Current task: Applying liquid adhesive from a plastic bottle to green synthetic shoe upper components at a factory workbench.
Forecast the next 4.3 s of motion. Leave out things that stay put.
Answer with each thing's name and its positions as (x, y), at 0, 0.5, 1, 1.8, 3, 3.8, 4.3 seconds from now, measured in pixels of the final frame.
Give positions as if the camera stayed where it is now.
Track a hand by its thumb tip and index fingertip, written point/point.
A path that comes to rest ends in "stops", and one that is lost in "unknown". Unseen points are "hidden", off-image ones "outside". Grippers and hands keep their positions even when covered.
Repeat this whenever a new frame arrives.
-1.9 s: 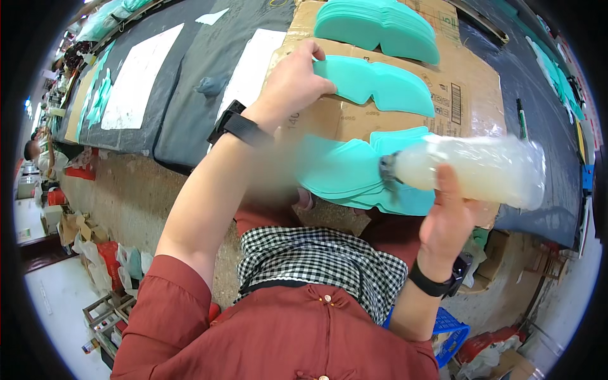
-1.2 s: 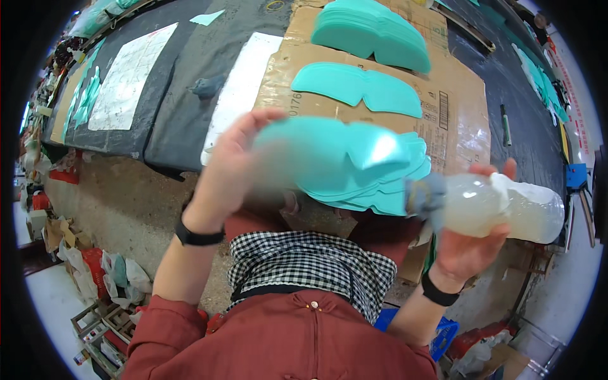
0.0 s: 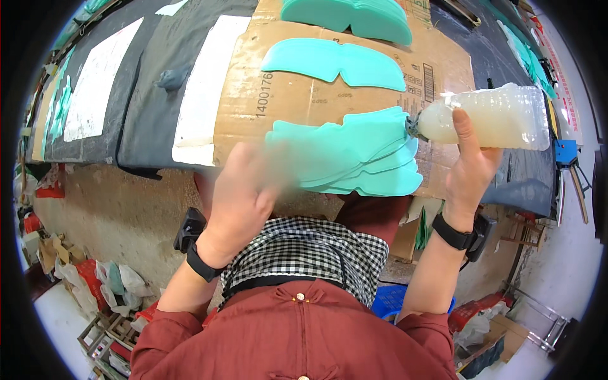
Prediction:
translucent plastic glue bottle: (485, 118) (390, 146) (261, 101) (491, 184) (446, 85) (364, 114) (261, 206)
green wing-shaped shoe upper piece: (337, 144) (284, 163) (357, 135) (361, 145) (345, 149) (275, 173) (352, 146)
left hand: (286, 177)/(284, 143) (246, 170)/(252, 145) (228, 160)/(250, 147) (279, 167)/(276, 126) (277, 195)/(299, 187) (265, 203)/(278, 187) (203, 124)/(207, 110)
right hand: (457, 110)/(470, 98) (306, 185)/(314, 146) (245, 165)/(272, 102) (505, 185)/(499, 167) (387, 108)/(408, 84) (297, 174)/(306, 151) (266, 204)/(268, 148)

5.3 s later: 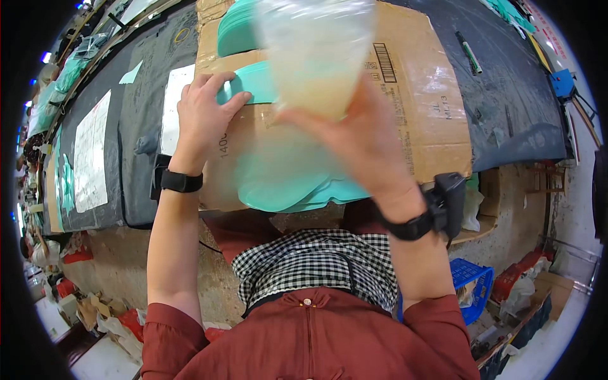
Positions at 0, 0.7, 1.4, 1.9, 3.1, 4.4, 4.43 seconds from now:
translucent plastic glue bottle: (316, 57) (462, 108) (349, 91) (419, 101) (434, 112) (473, 132) (464, 123)
green wing-shaped shoe upper piece: (266, 82) (282, 151) (291, 182) (305, 175) (304, 177) (308, 153) (309, 152)
left hand: (243, 95)/(231, 81) (246, 191)/(228, 173) (254, 208)/(244, 179) (248, 211)/(243, 205) (204, 195)/(236, 198) (256, 217)/(266, 210) (256, 217)/(266, 210)
right hand: (281, 125)/(303, 79) (458, 106)/(457, 80) (290, 153)/(310, 120) (363, 118)/(386, 98) (375, 133)/(396, 111) (452, 126)/(464, 100) (427, 126)/(439, 99)

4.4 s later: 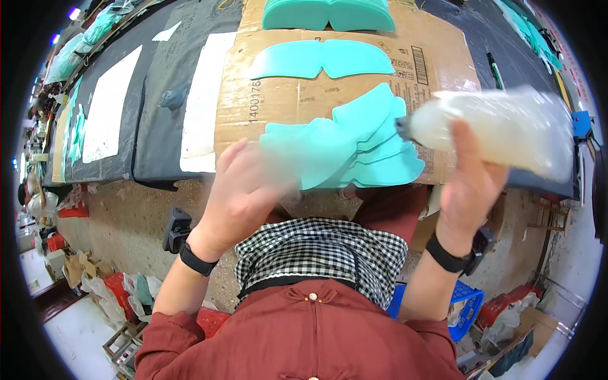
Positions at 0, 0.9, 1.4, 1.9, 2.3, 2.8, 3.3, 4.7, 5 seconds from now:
translucent plastic glue bottle: (492, 129) (434, 41) (422, 67) (318, 63) (211, 211) (481, 85) (484, 121) (495, 120) (362, 70)
green wing-shaped shoe upper piece: (337, 136) (339, 140) (331, 147) (310, 161) (341, 133) (341, 133) (341, 133) hidden hidden
green wing-shaped shoe upper piece: (323, 55) (323, 55) (323, 55) (323, 55) (323, 55) (323, 55) (323, 55) (328, 142) (311, 153)
left hand: (276, 187)/(288, 181) (273, 192)/(286, 185) (266, 181)/(270, 173) (269, 170)/(234, 126) (258, 196)/(234, 149) (322, 166)/(303, 107) (338, 165)/(330, 117) (266, 147)/(264, 138) (269, 155)/(266, 148)
right hand: (460, 125)/(473, 105) (400, 59)/(414, 43) (361, 103)/(382, 80) (276, 124)/(288, 95) (255, 194)/(246, 145) (445, 87)/(466, 76) (466, 112)/(480, 102) (471, 118)/(488, 94) (319, 126)/(350, 86)

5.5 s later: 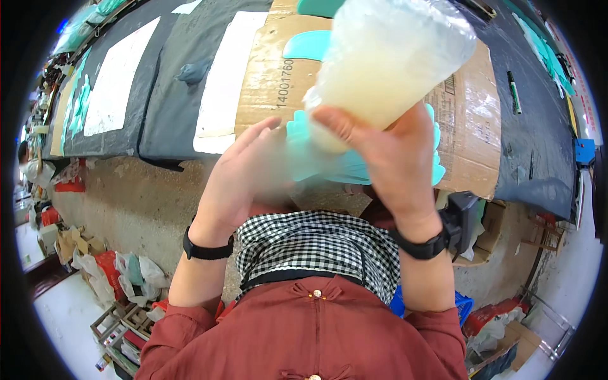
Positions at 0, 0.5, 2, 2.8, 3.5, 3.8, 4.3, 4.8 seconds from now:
translucent plastic glue bottle: (388, 65) (485, 90) (479, 99) (524, 163) (490, 94) (478, 86) (463, 53) (362, 84)
green wing-shaped shoe upper piece: (318, 160) (351, 149) (341, 146) (377, 132) (372, 134) (358, 141) (365, 136) (313, 166)
left hand: (262, 133)/(277, 122) (278, 145)/(288, 126) (256, 112)/(278, 118) (311, 171)/(330, 161) (302, 166)/(318, 157) (296, 171)/(312, 160) (298, 178)/(310, 164) (256, 165)/(260, 156)
right hand: (321, 108)/(338, 86) (439, 100)/(453, 85) (436, 104)/(448, 89) (539, 175)/(537, 131) (444, 103)/(455, 91) (418, 105)/(432, 92) (422, 67)/(437, 56) (297, 154)/(325, 109)

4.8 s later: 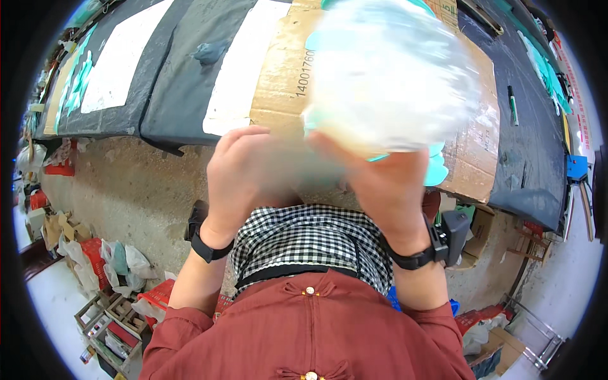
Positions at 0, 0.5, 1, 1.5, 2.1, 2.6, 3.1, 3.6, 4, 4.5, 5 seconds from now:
translucent plastic glue bottle: (388, 81) (356, 79) (271, 51) (369, 75) (498, 108) (489, 136) (484, 150) (455, 98) (479, 114) (509, 175) (430, 95)
green wing-shaped shoe upper piece: (323, 157) (355, 143) (386, 130) (386, 130) (386, 130) (386, 130) (386, 130) hidden hidden hidden hidden
green wing-shaped shoe upper piece: (381, 51) (381, 51) (381, 51) (381, 51) (381, 51) (379, 48) (355, 78) (355, 135) (363, 143) (379, 148) (317, 152)
left hand: (264, 152)/(269, 143) (227, 146)/(231, 132) (255, 72)/(260, 48) (320, 57)/(313, 29) (324, 59)/(320, 34) (322, 50)/(320, 22) (284, 47)/(287, 32) (320, 158)/(321, 126) (308, 159)/(317, 129) (307, 162)/(311, 129) (281, 126)/(289, 105)
right hand: (317, 140)/(349, 100) (328, 137)/(348, 93) (320, 103)/(344, 63) (375, 137)/(407, 89) (465, 101)/(478, 96) (457, 123)/(479, 108) (453, 126)/(478, 117) (390, 129)/(409, 108) (415, 121)/(421, 115) (480, 157)/(491, 149) (350, 123)/(363, 101)

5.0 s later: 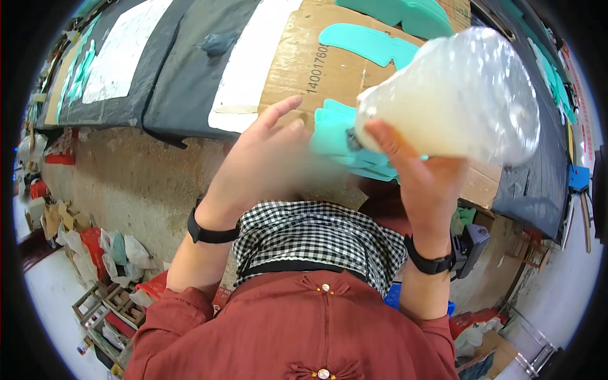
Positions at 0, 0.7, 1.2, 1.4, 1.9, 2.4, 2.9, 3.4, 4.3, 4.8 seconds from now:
translucent plastic glue bottle: (451, 104) (397, 148) (513, 154) (437, 89) (508, 163) (526, 199) (467, 102) (433, 54) (355, 60) (296, 52)
green wing-shaped shoe upper piece: (333, 152) (364, 148) (386, 145) (357, 159) (399, 160) (436, 92) (390, 139) (389, 132) (335, 149) (431, 125)
left hand: (297, 124)/(303, 101) (246, 125)/(276, 101) (272, 113)/(295, 111) (306, 135)/(312, 122) (311, 131)/(314, 120) (295, 102)/(299, 87) (309, 165)/(328, 160) (305, 164)/(322, 159) (300, 158)/(301, 150) (256, 150)/(263, 151)
right hand: (371, 126)/(384, 105) (336, 157)/(358, 112) (470, 146)/(484, 138) (383, 131)/(414, 88) (443, 158)/(463, 141) (514, 184)/(531, 175) (399, 134)/(421, 107) (406, 81)/(417, 62) (327, 123)/(336, 97) (293, 117)/(315, 76)

